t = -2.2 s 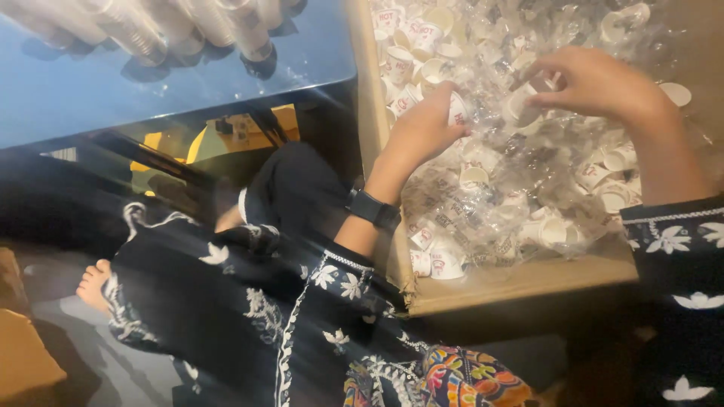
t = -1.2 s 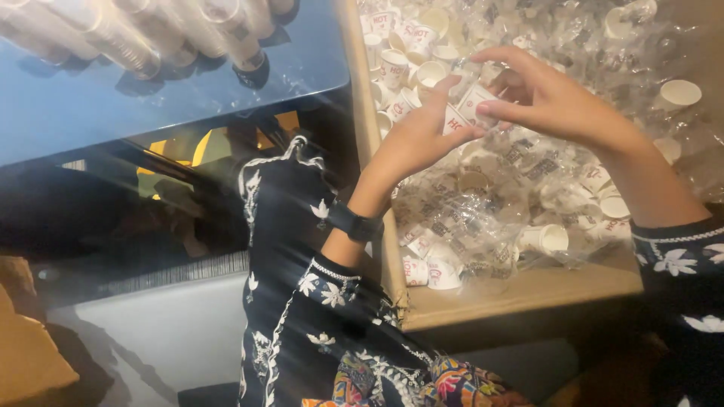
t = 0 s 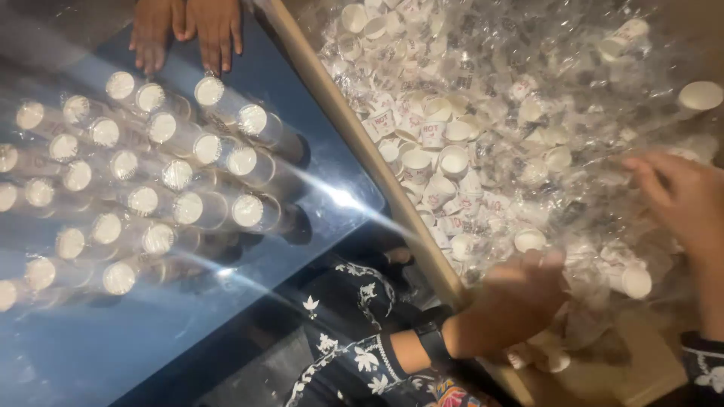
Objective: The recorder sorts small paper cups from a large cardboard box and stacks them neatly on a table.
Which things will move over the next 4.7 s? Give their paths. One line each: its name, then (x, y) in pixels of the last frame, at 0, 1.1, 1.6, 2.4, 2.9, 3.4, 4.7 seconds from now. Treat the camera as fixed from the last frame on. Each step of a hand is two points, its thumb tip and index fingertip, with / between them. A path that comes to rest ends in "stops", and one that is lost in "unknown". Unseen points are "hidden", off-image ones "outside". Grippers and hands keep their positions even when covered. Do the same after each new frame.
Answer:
stack of white paper cups: hidden (565, 229) (557, 207) (549, 203) (546, 204) (558, 203) (564, 202)
white paper cup: hidden (495, 154) (559, 163) (559, 186) hidden hidden hidden
left hand: (565, 285)/(555, 258) (574, 245)/(554, 215) (576, 221)/(549, 192) (572, 211)/(535, 167) (575, 209)/(546, 177) (584, 207)/(550, 175) (584, 207)/(561, 176)
right hand: (628, 169)/(623, 164) (506, 154)/(499, 141) (575, 174)/(574, 161) (576, 210)/(564, 200) (581, 138)/(559, 142) (523, 215)/(516, 208) (575, 159)/(543, 176)

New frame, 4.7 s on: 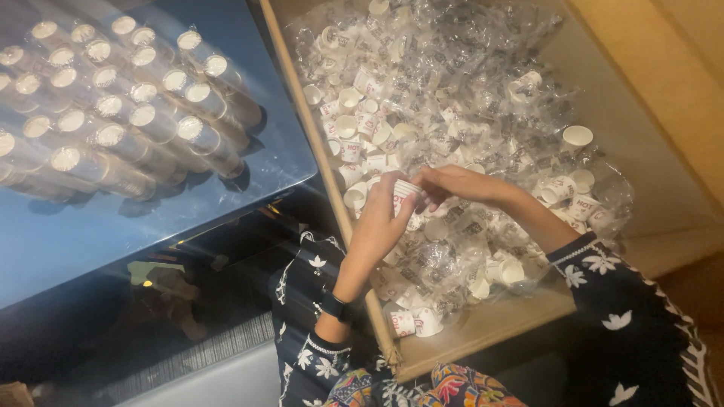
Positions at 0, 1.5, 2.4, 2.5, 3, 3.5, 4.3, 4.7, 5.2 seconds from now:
stack of white paper cups: (404, 196) (419, 210) (417, 201) (417, 208) (414, 203) stops
left hand: (416, 200)/(404, 176) (427, 212)/(413, 190) (427, 213)/(410, 172) (427, 216)/(408, 185) (427, 204)/(403, 194) (428, 207)/(407, 192) (425, 202)/(406, 175) (427, 205)/(410, 177) (427, 205)/(411, 182)
right hand: (425, 173)/(412, 193) (428, 201)/(422, 195) (420, 188)/(416, 181) (414, 190)/(418, 186) (422, 225)/(411, 223) (421, 172)/(412, 172) (451, 154)/(443, 150) (453, 174)/(447, 174) (451, 166)/(455, 164)

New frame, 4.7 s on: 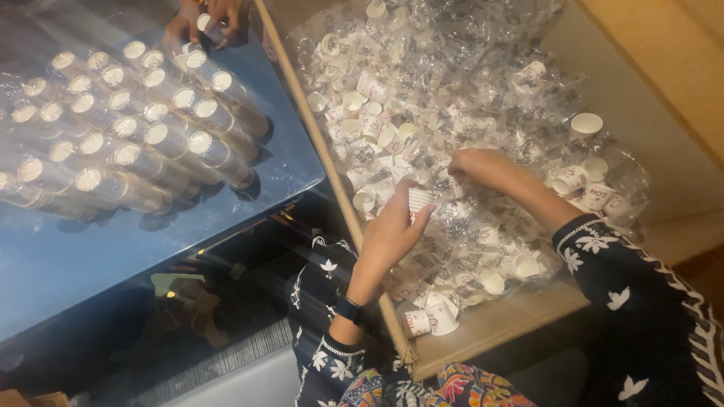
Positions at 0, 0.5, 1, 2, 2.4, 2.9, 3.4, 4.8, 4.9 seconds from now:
stack of white paper cups: (420, 202) (419, 205) (414, 203) (419, 201) (420, 202) (400, 188) (403, 190) (400, 180) (397, 181)
white paper cup: hidden (446, 163) (411, 183) hidden hidden hidden hidden hidden hidden
white paper cup: hidden hidden hidden (447, 172) (418, 185) hidden hidden hidden hidden
left hand: (432, 208)/(413, 181) (431, 208)/(415, 186) (428, 203)/(395, 167) (429, 207)/(405, 180) (430, 213)/(400, 175) (411, 193)/(388, 161) (415, 196)/(390, 162) (419, 193)/(394, 162) (415, 189)/(389, 160)
right hand: (460, 175)/(454, 175) (456, 167)/(460, 164) (426, 187)/(428, 190) (449, 191)/(452, 163) (431, 180)/(413, 170) (418, 214)/(405, 214) (391, 228)/(382, 219) (421, 150)/(419, 158) (417, 182)/(413, 182)

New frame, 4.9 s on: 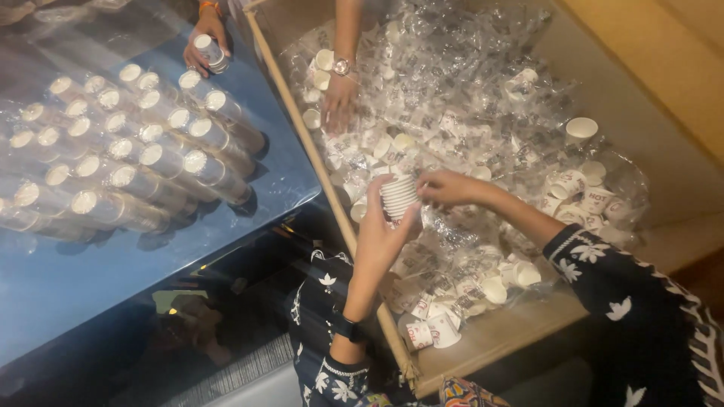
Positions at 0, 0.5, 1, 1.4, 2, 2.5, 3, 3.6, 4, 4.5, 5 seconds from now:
stack of white paper cups: (399, 197) (401, 199) (399, 201) (420, 216) (422, 217) (423, 219) (428, 221) (429, 222) (421, 217) (424, 215) (417, 207)
crumpled clear plastic wrap: (447, 215) (481, 131) hidden hidden hidden hidden hidden hidden hidden hidden hidden
white paper cup: hidden hidden hidden (442, 177) (429, 189) hidden hidden hidden hidden hidden hidden
white paper cup: hidden hidden hidden hidden hidden hidden hidden (439, 191) (421, 196) hidden hidden
white paper cup: hidden hidden hidden hidden hidden hidden hidden hidden hidden (443, 208) (415, 181)
left hand: (418, 205)/(391, 175) (418, 209)/(391, 178) (416, 208)/(388, 176) (434, 231)/(404, 187) (437, 236)/(404, 172) (433, 235)/(413, 190) (438, 237)/(420, 190) (436, 241)/(419, 190) (436, 234)/(401, 180) (436, 232)/(409, 187) (430, 223)/(391, 185)
right hand: (420, 194)/(416, 193) (467, 164)/(468, 149) (421, 211)/(425, 188) (435, 167)/(431, 168) (425, 158)/(407, 151) (449, 188)/(437, 190) (462, 205)/(455, 205) (451, 188)/(431, 177) (429, 199)/(410, 192) (460, 212)/(456, 212) (426, 183)/(422, 198)

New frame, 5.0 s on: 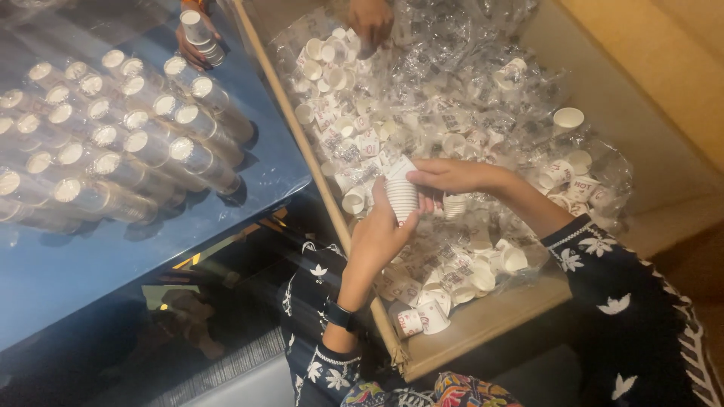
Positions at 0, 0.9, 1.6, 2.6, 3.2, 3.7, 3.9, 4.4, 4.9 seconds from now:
stack of white paper cups: (403, 198) (408, 203) (410, 205) (415, 222) (404, 206) (411, 210) (413, 207) stops
white paper cup: hidden (450, 178) (444, 173) (414, 200) hidden hidden hidden hidden hidden
white paper cup: hidden hidden hidden hidden hidden hidden hidden (428, 153) (422, 183)
left hand: (416, 213)/(376, 176) (417, 221)/(393, 177) (421, 221)/(396, 179) (426, 246)/(388, 177) (419, 230)/(390, 176) (422, 229)/(396, 181) (421, 228)/(398, 179) (420, 227)/(399, 177) (406, 230)/(392, 164)
right hand: (411, 174)/(408, 189) (458, 166)/(446, 156) (454, 184)/(447, 181) (398, 180)/(401, 188) (392, 162)/(384, 167) (440, 198)/(438, 191) (440, 197)/(433, 190) (421, 157)/(414, 154) (413, 182)/(402, 184)

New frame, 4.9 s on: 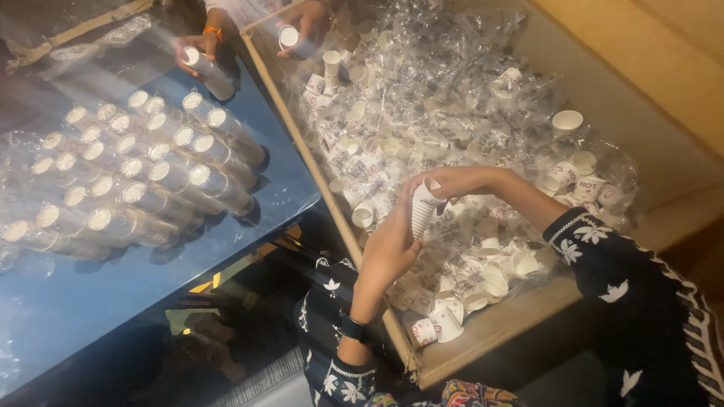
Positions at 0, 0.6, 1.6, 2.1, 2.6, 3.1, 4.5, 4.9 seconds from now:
white paper cup: hidden hidden hidden hidden hidden hidden (414, 164) (406, 185)
left hand: (417, 242)/(400, 178) (407, 249)/(418, 197) (411, 245)/(420, 194) (409, 244)/(419, 194) (413, 233)/(387, 175) (409, 238)/(394, 177) (412, 240)/(394, 183) (420, 238)/(380, 175)
right hand: (423, 194)/(411, 197) (427, 200)/(420, 197) (459, 176)/(447, 172) (455, 190)/(435, 177) (443, 189)/(421, 188) (434, 196)/(424, 198) (424, 161)/(425, 171) (415, 185)/(423, 191)

